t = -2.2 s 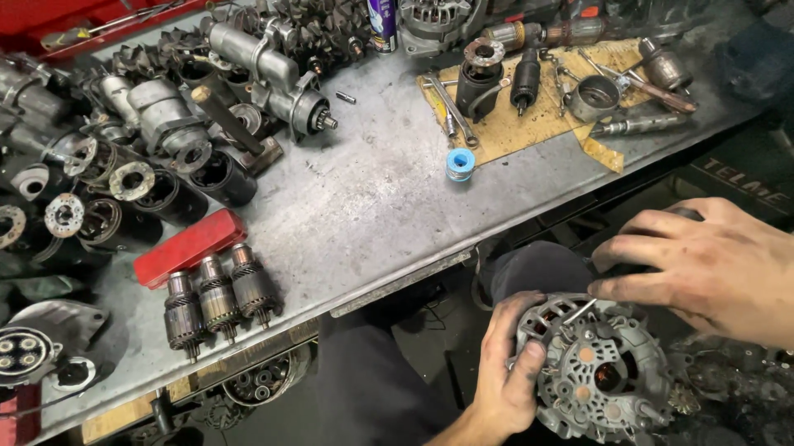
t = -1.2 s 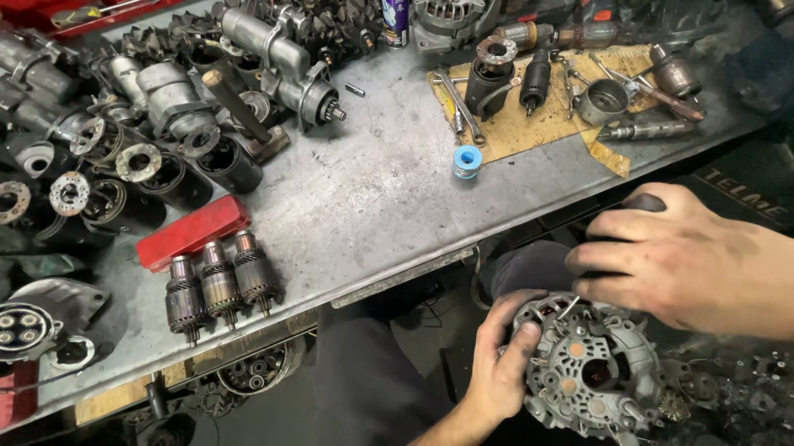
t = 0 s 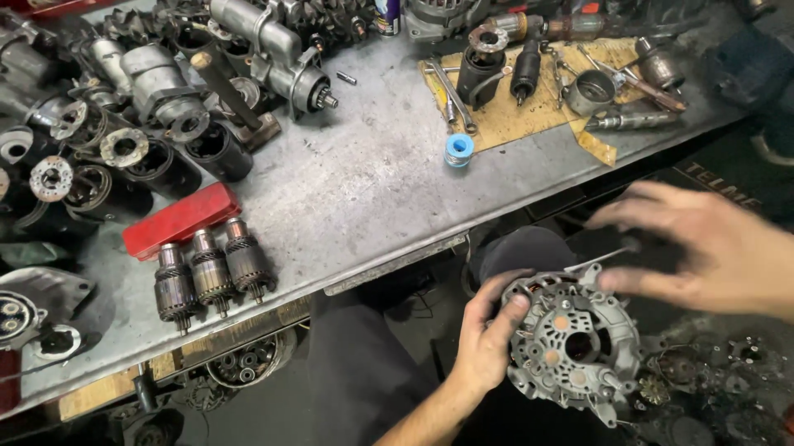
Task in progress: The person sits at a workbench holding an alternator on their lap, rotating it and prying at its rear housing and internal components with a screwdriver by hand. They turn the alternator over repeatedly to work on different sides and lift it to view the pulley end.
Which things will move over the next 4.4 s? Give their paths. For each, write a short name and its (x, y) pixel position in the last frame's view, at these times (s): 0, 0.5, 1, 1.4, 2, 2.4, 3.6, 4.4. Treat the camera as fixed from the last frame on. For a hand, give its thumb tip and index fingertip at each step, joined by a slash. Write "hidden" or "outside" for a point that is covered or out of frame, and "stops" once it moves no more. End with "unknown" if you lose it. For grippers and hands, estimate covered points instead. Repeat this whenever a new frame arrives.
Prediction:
silver alternator housing with copper windings: (571, 341) (569, 339) (547, 346) (491, 362) (499, 376) (504, 376) (530, 350) (572, 355)
small black-handled screwdriver: (617, 253) (610, 265) (608, 271) (584, 313) (566, 316) (564, 311) (618, 334) (624, 424)
left hand: (522, 303)/(533, 276) (531, 305)/(528, 283) (520, 303)/(536, 278) (506, 331)/(523, 305) (519, 331)/(523, 304) (531, 326)/(528, 314) (545, 322)/(520, 264) (545, 300)/(557, 308)
right hand: (604, 280)/(593, 224) (579, 271)/(577, 272) (603, 272)/(607, 263) (597, 328)/(586, 295) (565, 324)/(554, 295) (565, 300)/(552, 295) (583, 357)/(568, 299) (566, 435)/(647, 311)

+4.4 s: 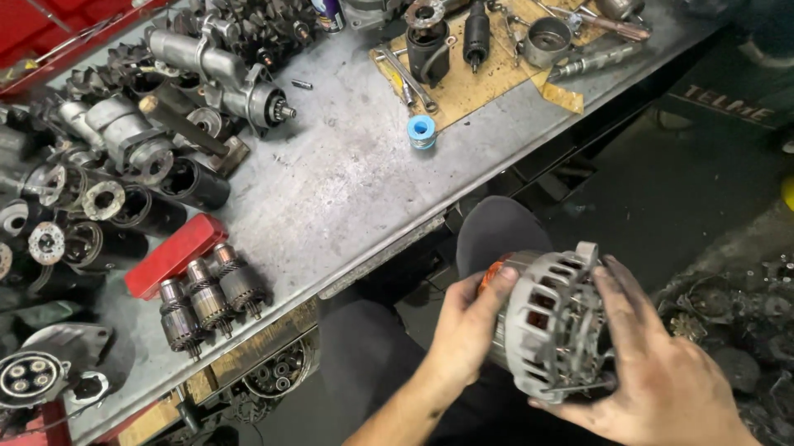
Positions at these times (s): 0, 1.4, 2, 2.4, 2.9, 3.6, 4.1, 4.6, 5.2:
silver alternator housing with copper windings: (546, 325) (567, 331) (555, 331) (555, 331) (547, 325) (531, 332) (517, 316) (514, 310) (526, 304)
small black-handled screwdriver: (608, 385) (624, 374) (600, 380) (591, 376) (603, 375) (598, 391) (634, 304) (572, 252) (608, 250)
left hand: (506, 275)/(526, 279) (537, 334)/(568, 305) (530, 290)/(522, 276) (559, 348)/(562, 291) (568, 384)/(555, 288) (542, 368)/(481, 271) (479, 326)/(475, 251) (474, 299)/(492, 242) (488, 270)/(506, 236)
right hand: (557, 404)/(615, 267) (580, 400)/(613, 280) (574, 396)/(604, 296) (556, 400)/(593, 284) (558, 394)/(584, 277) (553, 418)/(596, 288) (623, 347)/(621, 276) (621, 295)/(594, 267) (649, 296)/(638, 267)

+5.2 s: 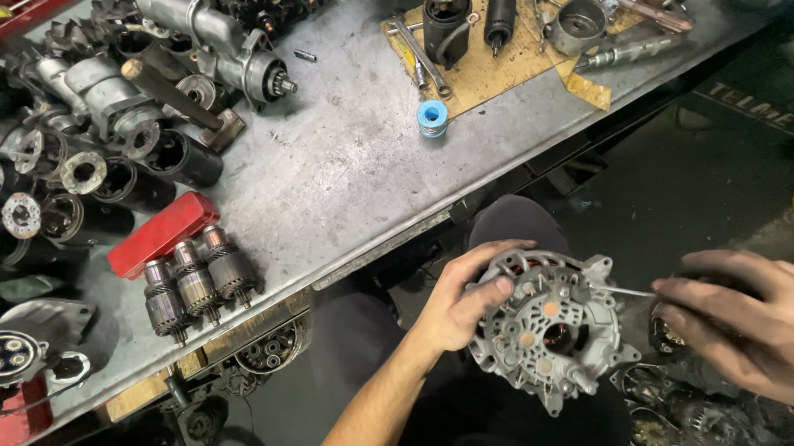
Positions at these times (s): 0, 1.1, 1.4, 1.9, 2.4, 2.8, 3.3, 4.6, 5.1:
silver alternator housing with copper windings: (546, 326) (558, 323) (562, 325) (564, 313) (537, 316) (522, 326) (570, 304) (581, 322) (573, 334)
small black-handled screwdriver: (664, 295) (546, 376) (597, 390) (614, 422) (562, 181) (486, 149) stops
left hand: (508, 286)/(529, 249) (524, 261)/(538, 256) (530, 266)/(538, 258) (527, 259)/(533, 247) (481, 261)/(448, 227) (469, 285)/(482, 262) (504, 271)/(523, 259) (535, 375)/(537, 307) (514, 387)/(530, 358)
right hand: (672, 320)/(664, 288) (652, 370)/(620, 323) (681, 369)/(662, 338) (646, 384)/(680, 335) (586, 174)/(589, 149) (515, 143)/(514, 113) (570, 360)/(570, 319) (617, 340)/(602, 274) (605, 371)/(585, 282)

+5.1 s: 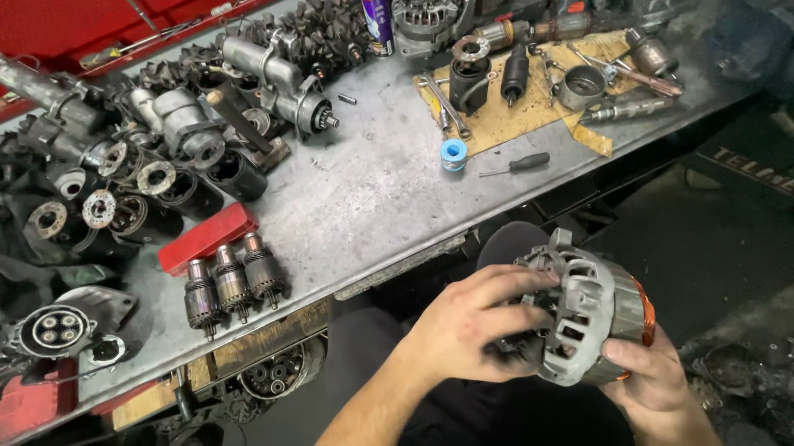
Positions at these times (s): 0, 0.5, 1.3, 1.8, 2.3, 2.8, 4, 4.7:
silver alternator housing with copper windings: (586, 315) (584, 312) (580, 306) (579, 309) (579, 311) (579, 311) (573, 308) (574, 299)
left hand: (535, 352)/(549, 321) (527, 344)/(514, 335) (531, 354)/(514, 337) (531, 348)/(508, 342) (532, 353)/(513, 344) (523, 341)/(511, 339) (516, 350)/(494, 350) (512, 375)/(520, 334)
right hand: (616, 355)/(596, 280) (610, 361)/(596, 285) (590, 364)/(584, 282) (585, 373)/(590, 278) (590, 390)/(584, 324) (605, 384)/(604, 306) (576, 387)/(575, 328) (582, 377)/(614, 316)

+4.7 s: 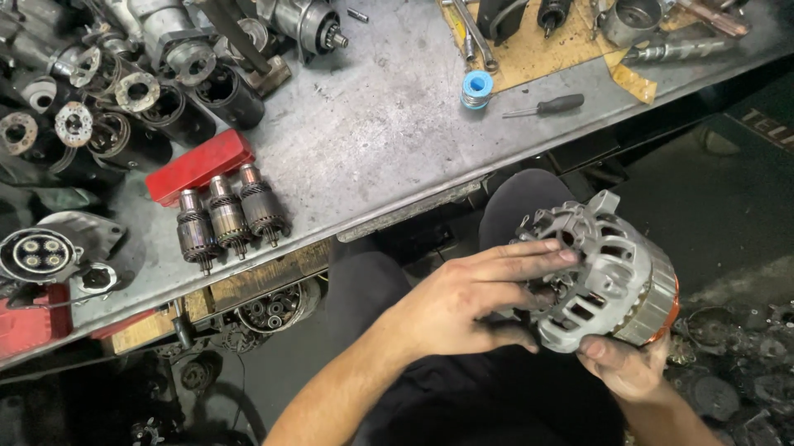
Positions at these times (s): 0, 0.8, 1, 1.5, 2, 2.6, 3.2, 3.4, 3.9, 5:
silver alternator housing with copper windings: (602, 278) (607, 275) (620, 261) (585, 249) (575, 247) (538, 244) (554, 234) (562, 237) (576, 242) (575, 237)
small black-handled screwdriver: (543, 108) (543, 108) (543, 108) (543, 108) (543, 108) (543, 108) (713, 120) (710, 250) (645, 270) (645, 280)
left hand: (530, 353)/(545, 314) (569, 364)/(563, 227) (577, 355)/(619, 237) (552, 320)/(582, 237) (556, 329)/(561, 230) (534, 327)/(523, 231) (556, 319)/(551, 212) (566, 317)/(564, 211) (573, 328)/(590, 217) (577, 336)/(587, 201)
right hand: (590, 354)/(637, 296) (621, 339)/(643, 253) (638, 331)/(654, 241) (611, 313)/(623, 219) (592, 305)/(604, 215) (591, 144)/(598, 116) (719, 149)/(726, 108) (716, 250)/(712, 266) (704, 307)/(654, 266) (684, 304)/(655, 259)

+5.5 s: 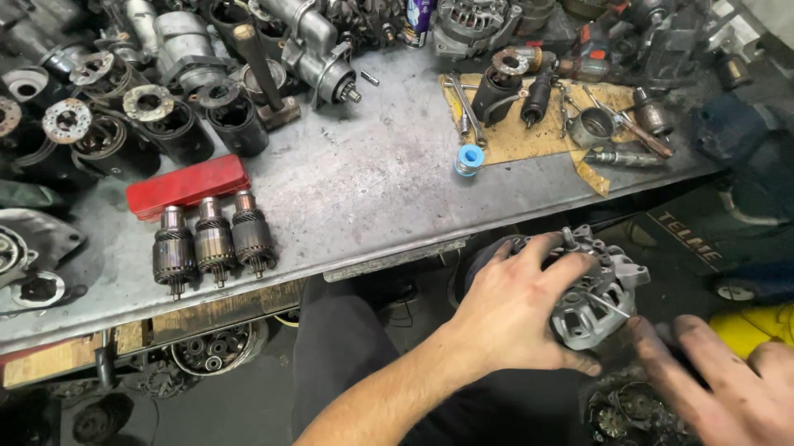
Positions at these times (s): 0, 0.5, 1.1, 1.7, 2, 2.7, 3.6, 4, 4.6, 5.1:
silver alternator housing with copper windings: (577, 289) (578, 299) (577, 324) (589, 331) (594, 332) (577, 336) (515, 309) (527, 305) (548, 337) (545, 356)
small black-handled screwdriver: (645, 326) (654, 335) (668, 412) (675, 413) (658, 392) (668, 373) (600, 310) (517, 165) (521, 173) (521, 173)
left hand: (585, 377)/(588, 259) (577, 373)/(599, 278) (599, 376)/(627, 350) (609, 373)/(627, 351) (612, 373)/(625, 359) (585, 389)/(604, 367) (474, 320)/(461, 273) (488, 327)/(462, 277) (478, 295)/(510, 303) (499, 320)/(519, 330)
right hand: (665, 349)/(639, 319) (671, 365)/(650, 323) outside/(658, 404) outside/(655, 415) (687, 427)/(649, 400) (648, 395)/(646, 364) (586, 331)/(588, 288) (514, 176)/(519, 157) (565, 434)/(554, 292) (542, 434)/(576, 299)

